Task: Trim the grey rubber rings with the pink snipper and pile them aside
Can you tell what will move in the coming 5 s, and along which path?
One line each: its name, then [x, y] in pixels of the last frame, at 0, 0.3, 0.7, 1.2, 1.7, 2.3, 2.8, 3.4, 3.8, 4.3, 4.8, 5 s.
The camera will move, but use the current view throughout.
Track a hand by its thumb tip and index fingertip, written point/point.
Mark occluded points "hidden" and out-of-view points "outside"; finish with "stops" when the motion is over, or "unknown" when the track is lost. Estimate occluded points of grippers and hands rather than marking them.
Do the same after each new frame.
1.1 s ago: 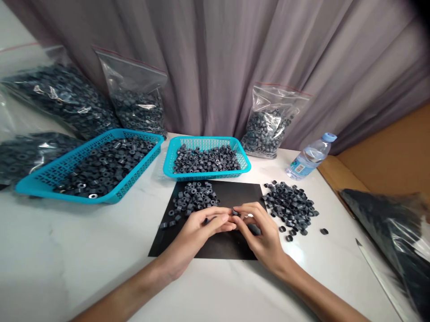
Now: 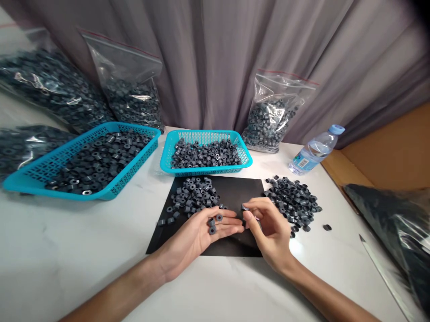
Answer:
single grey rubber ring: [245, 209] [233, 217] [236, 218] [241, 213] [237, 213] [230, 216] [238, 212] [240, 219] [228, 222] [223, 217] stops
left hand: [221, 209]/[236, 214] [223, 215]/[234, 219] [231, 224]/[235, 216] [221, 209]/[237, 212] [222, 205]/[239, 217] [227, 215]/[231, 218] [225, 216]/[233, 217] [220, 209]/[229, 214] [217, 209]/[226, 213] [215, 200]/[227, 209] stops
right hand: [248, 214]/[246, 209] [237, 218]/[233, 214] [239, 213]/[234, 210] [245, 210]/[242, 205] [247, 220]/[242, 215] [238, 223]/[234, 222] [245, 220]/[244, 218] [244, 225]/[249, 221] [237, 229]/[235, 224] [232, 232]/[224, 225] [230, 230]/[228, 226] [236, 224]/[231, 222]

